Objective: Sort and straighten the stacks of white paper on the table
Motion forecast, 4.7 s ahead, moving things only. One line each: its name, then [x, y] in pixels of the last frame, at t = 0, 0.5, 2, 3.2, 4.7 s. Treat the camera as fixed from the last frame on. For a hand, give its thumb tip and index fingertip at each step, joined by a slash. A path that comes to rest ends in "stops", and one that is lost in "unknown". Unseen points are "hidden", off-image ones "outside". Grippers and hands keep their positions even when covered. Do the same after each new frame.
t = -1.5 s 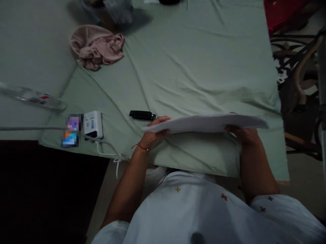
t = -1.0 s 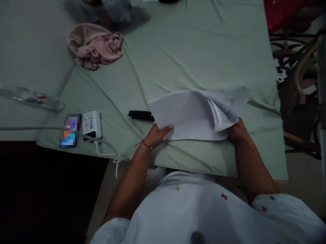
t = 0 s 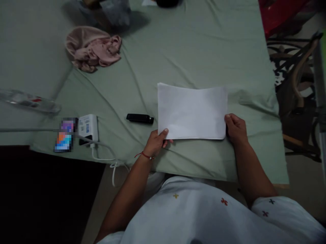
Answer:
stack of white paper sheets: [192, 113] [191, 118] [192, 118] [186, 111] [191, 136]
left hand: [172, 128]/[169, 137] [171, 127]/[169, 136] [172, 127]/[170, 134] [168, 131]/[167, 134] [157, 126]/[153, 113]
right hand: [225, 116]/[224, 123] [225, 121]/[223, 120] [190, 135]/[187, 135] [211, 117]/[215, 110] [214, 127]/[215, 129]

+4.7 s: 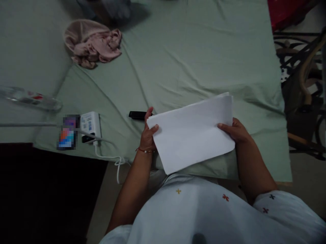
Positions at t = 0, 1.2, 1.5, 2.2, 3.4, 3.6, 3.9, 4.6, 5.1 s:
stack of white paper sheets: [194, 134] [193, 133] [193, 132] [193, 133] [191, 139] [191, 139] [191, 139] [195, 139] [195, 142]
left hand: [160, 124]/[155, 111] [164, 126]/[160, 121] [164, 126]/[158, 112] [165, 123]/[166, 122] [163, 126]/[164, 123] [163, 126]/[164, 123] [163, 126]/[164, 122] [165, 129]/[168, 129] [165, 128]/[164, 138]
right hand: [217, 125]/[219, 126] [216, 121]/[217, 123] [216, 121]/[216, 125] [219, 118]/[221, 108] [196, 117]/[193, 115] [196, 113]/[193, 113] [194, 113]/[188, 109] [198, 116]/[199, 120] [198, 118]/[197, 121]

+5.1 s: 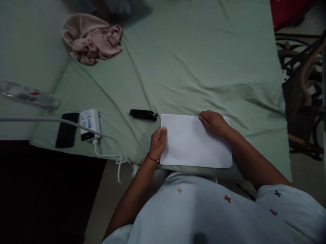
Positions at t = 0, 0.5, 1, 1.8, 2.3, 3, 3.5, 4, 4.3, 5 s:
stack of white paper sheets: [196, 141] [196, 142] [198, 135] [193, 127] stops
left hand: [167, 127]/[165, 136] [168, 128]/[166, 137] [171, 132]/[171, 139] [168, 128]/[170, 130] [175, 135]/[173, 129] [172, 148]/[170, 141] [169, 149]/[170, 141] [168, 149]/[170, 141] [169, 151]/[170, 141] [167, 141]/[170, 139]
right hand: [200, 117]/[199, 120] [179, 120]/[174, 119] [190, 108]/[187, 110] [177, 154]/[171, 134] [177, 151]/[173, 134] [179, 150]/[174, 135] [180, 147]/[177, 140] [182, 146]/[180, 148] [181, 146]/[180, 149] [209, 137]/[206, 135]

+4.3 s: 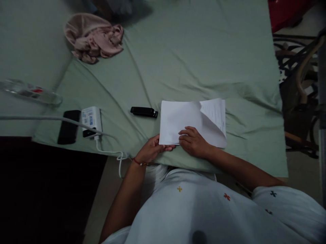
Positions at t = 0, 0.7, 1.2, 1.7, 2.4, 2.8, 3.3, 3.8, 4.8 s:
stack of white paper sheets: [193, 123] [192, 123] [195, 116] [195, 122] [194, 126] [196, 107] [191, 105] [186, 103] [195, 104]
left hand: [169, 147]/[170, 138] [167, 137]/[170, 136] [165, 138]/[168, 134] [165, 128]/[166, 126] [167, 126]/[170, 132] [145, 119]/[146, 120] [143, 123]/[137, 111] [148, 127]/[146, 110] [151, 126]/[147, 118]
right hand: [180, 143]/[180, 145] [208, 134]/[205, 132] [220, 121]/[218, 120] [219, 125]/[221, 127] [214, 127]/[216, 132] [213, 111]/[215, 116] unknown

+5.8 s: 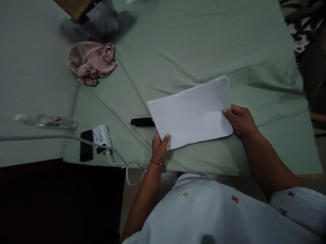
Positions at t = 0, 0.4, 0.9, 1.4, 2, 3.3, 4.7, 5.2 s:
stack of white paper sheets: [193, 114] [194, 110] [197, 105] [198, 107] [196, 118] [203, 113] [197, 117] [205, 119]
right hand: [221, 111]/[220, 111] [223, 108]/[224, 111] [227, 105]/[225, 107] [226, 106]/[225, 106] [223, 111]/[224, 109] [232, 114]/[236, 115] [221, 119]/[224, 111] [219, 126]/[223, 119]

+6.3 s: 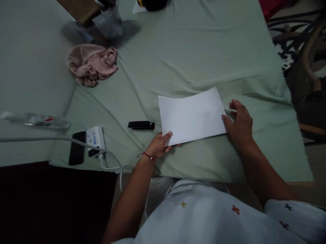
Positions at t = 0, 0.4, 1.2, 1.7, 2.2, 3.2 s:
right hand: [222, 115]/[229, 102] [185, 140]/[182, 136] [190, 139]/[180, 134] [189, 140]/[181, 134] [188, 141]/[181, 136] [188, 141]/[184, 133]

